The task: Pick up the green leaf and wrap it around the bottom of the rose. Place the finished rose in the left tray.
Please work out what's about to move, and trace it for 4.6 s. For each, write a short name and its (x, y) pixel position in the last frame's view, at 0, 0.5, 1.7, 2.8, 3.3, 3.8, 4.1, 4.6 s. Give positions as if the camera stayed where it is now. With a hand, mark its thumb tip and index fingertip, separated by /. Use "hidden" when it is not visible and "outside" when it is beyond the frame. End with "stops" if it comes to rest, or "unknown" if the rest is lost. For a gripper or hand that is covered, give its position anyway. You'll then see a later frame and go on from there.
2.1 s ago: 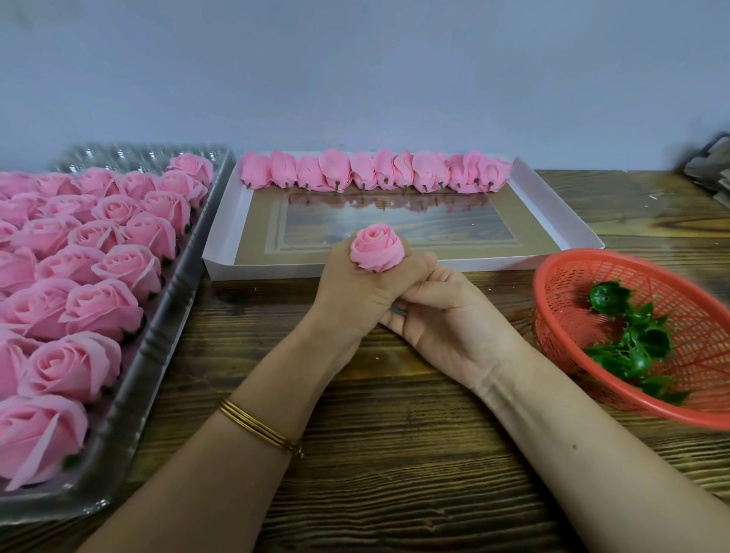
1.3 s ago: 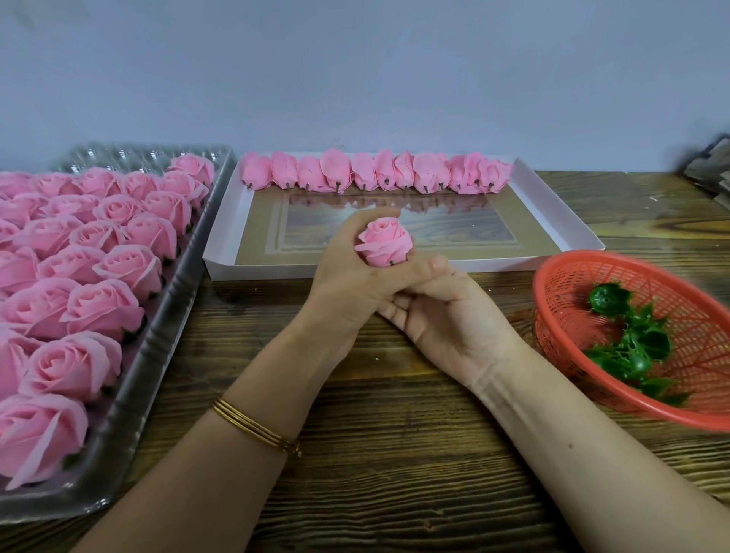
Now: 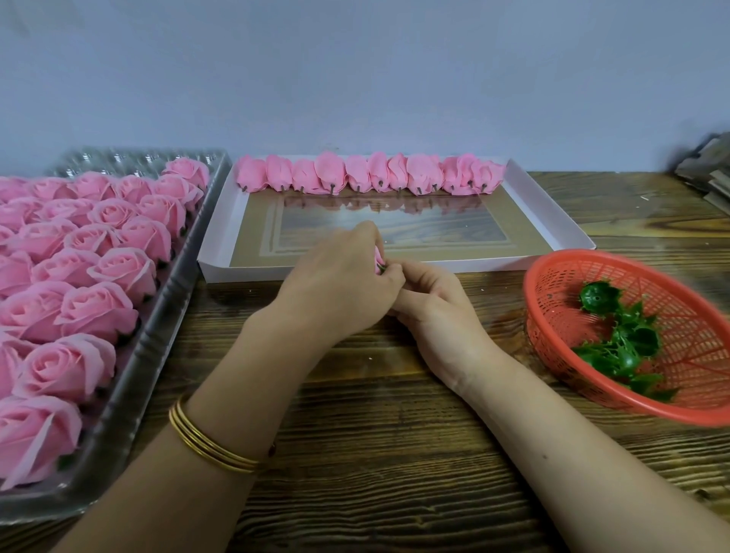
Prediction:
pink rose with green base: (378, 259) (379, 260) hidden (131, 160) (145, 161) (158, 162) stops
left hand: (397, 260)/(384, 255) (392, 253)/(383, 251) (311, 147)/(301, 160) (149, 162)/(139, 167) (146, 175)/(147, 182) (147, 174)/(159, 175) (156, 171)/(164, 171) (156, 172)/(159, 172)
right hand: (370, 298)/(358, 282) (369, 297)/(377, 264) (366, 296)/(367, 270) stops

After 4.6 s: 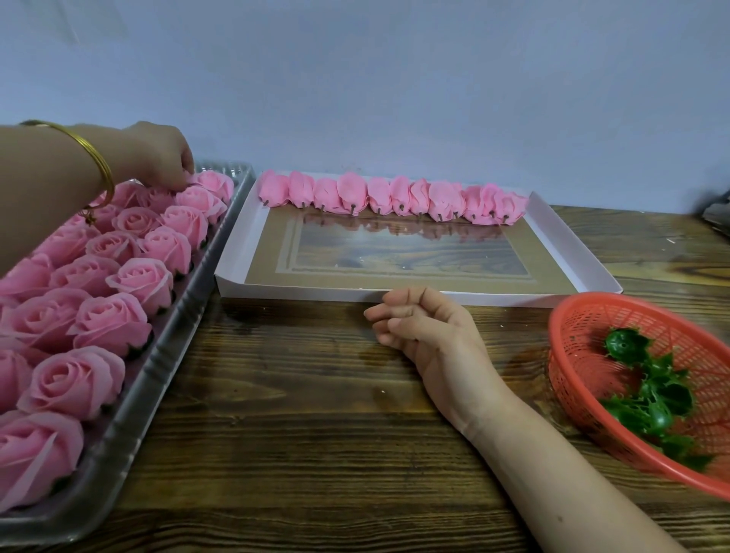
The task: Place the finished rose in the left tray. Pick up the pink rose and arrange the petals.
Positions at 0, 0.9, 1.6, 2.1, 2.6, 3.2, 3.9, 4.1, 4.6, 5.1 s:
left hand: (181, 181)/(183, 181) (180, 186)/(184, 189) (171, 182)/(176, 189) (172, 180)/(180, 184) (231, 144)/(231, 134) (376, 135)/(386, 127) (364, 260)/(376, 254) (365, 259)/(375, 253) (370, 262)/(378, 256) (371, 264)/(380, 259)
right hand: (390, 329)/(381, 302) (389, 332)/(380, 307) (388, 331)/(379, 306) (390, 332)/(381, 307) (390, 331)/(381, 306) (386, 328)/(381, 306) (390, 323)/(386, 307) (395, 315)/(389, 304) (438, 227)/(440, 228) (529, 170)/(530, 173)

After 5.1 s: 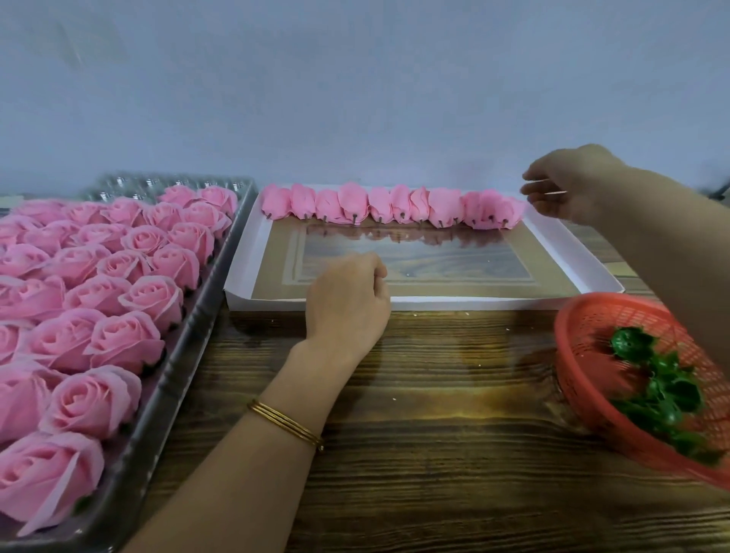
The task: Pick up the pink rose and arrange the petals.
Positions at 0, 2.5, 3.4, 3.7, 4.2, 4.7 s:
pink rose head: (509, 211) (536, 197) (433, 209) (438, 265) (445, 275) (443, 271)
left hand: (377, 273)/(385, 267) (375, 272)/(384, 270) (381, 268)/(387, 262) (381, 266)/(386, 255) (392, 266)/(408, 260) (445, 285)/(435, 259)
right hand: (528, 176)/(529, 178) (543, 200)/(549, 188) (424, 225)/(435, 232) (426, 272)/(437, 275) (432, 283)/(445, 277) (432, 283)/(436, 273)

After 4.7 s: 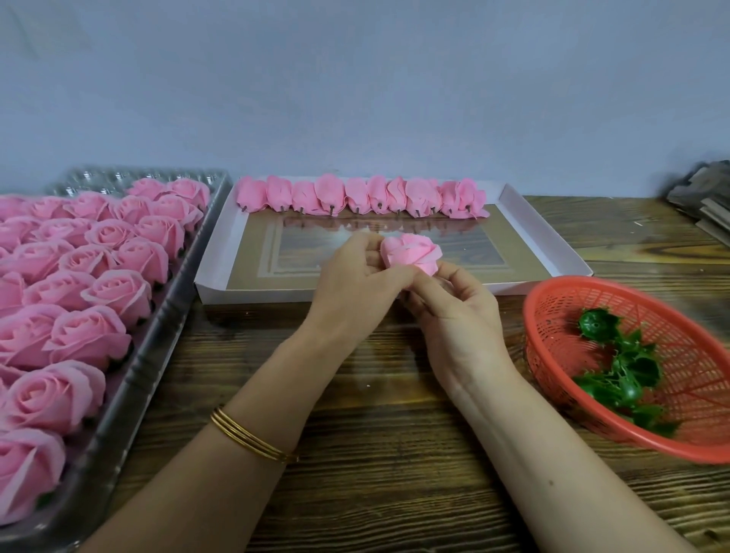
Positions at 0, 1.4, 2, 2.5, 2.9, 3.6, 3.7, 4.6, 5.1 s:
pink rose head: (411, 257) (365, 256) (360, 251) (354, 247) (350, 247) (375, 268) (375, 269) (354, 244) (356, 241)
left hand: (416, 272)/(407, 247) (414, 261)/(406, 268) (409, 259)/(388, 262) (400, 240)/(397, 261) (388, 240)/(371, 266) (403, 268)/(400, 267) (405, 267)/(402, 267) (403, 243)/(395, 268) (402, 239)/(397, 257)
right hand: (404, 271)/(408, 261) (371, 304)/(365, 278) (354, 296)/(358, 282) (356, 289)/(351, 293) (393, 243)/(395, 254) (372, 257)/(370, 252) (371, 252)/(370, 254) (349, 293)/(360, 263) (355, 285)/(351, 281)

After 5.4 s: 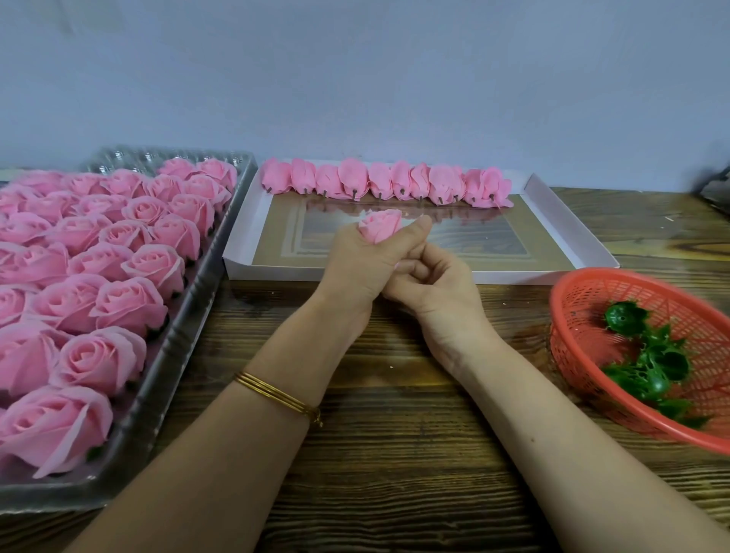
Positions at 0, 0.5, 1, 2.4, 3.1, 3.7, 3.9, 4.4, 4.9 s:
pink rose head: (380, 227) (388, 223) (382, 225) (382, 224) (401, 246) (380, 224) stops
left hand: (429, 223)/(418, 239) (437, 227)/(433, 248) (432, 225)/(417, 243) (413, 233)/(407, 245) (426, 243)/(423, 257) (420, 215)/(401, 239) (425, 220)/(418, 249) (431, 222)/(414, 251) (427, 212)/(419, 237)
right hand: (369, 282)/(385, 263) (384, 264)/(383, 260) (374, 274)/(387, 260) (411, 232)/(407, 235) (401, 240)/(398, 236) (382, 277)/(381, 251) (370, 279)/(382, 246) (373, 275)/(375, 248) (372, 276)/(379, 251)

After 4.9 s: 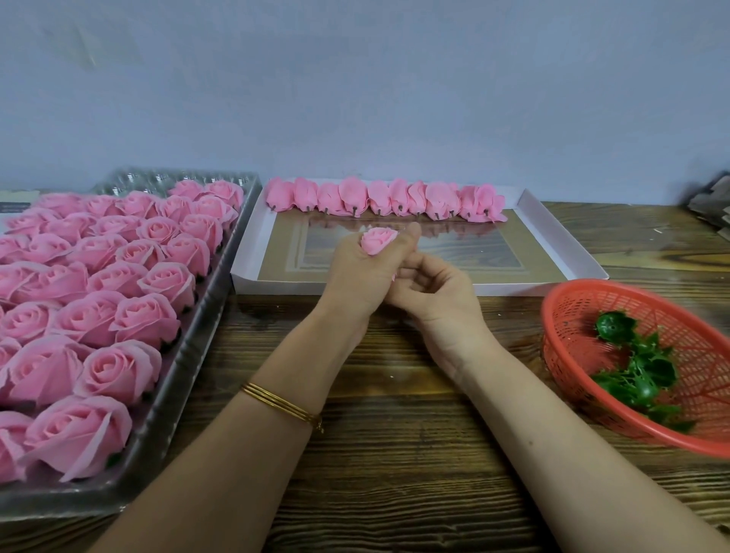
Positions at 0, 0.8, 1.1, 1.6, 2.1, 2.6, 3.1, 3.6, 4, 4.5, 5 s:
pink rose head: (378, 241) (377, 239) (382, 242) (383, 240) (387, 240) (372, 233) (392, 255) (393, 262) (394, 260) (380, 241) (381, 238)
left hand: (423, 229)/(416, 252) (422, 226)/(421, 251) (431, 237)/(412, 256) (429, 234)/(424, 258) (433, 240)/(421, 269) (409, 228)/(395, 251) (420, 257)/(408, 273) (423, 263)/(399, 279) (426, 254)/(399, 280) (419, 225)/(403, 249) (426, 228)/(413, 250)
right hand: (372, 289)/(379, 265) (382, 283)/(383, 265) (373, 287)/(380, 265) (385, 283)/(379, 278) (383, 283)/(377, 266) (416, 267)/(391, 265) (403, 247)/(371, 259) (389, 254)/(372, 268) (395, 253)/(372, 265) (374, 295)/(383, 260) (371, 285)/(379, 267)

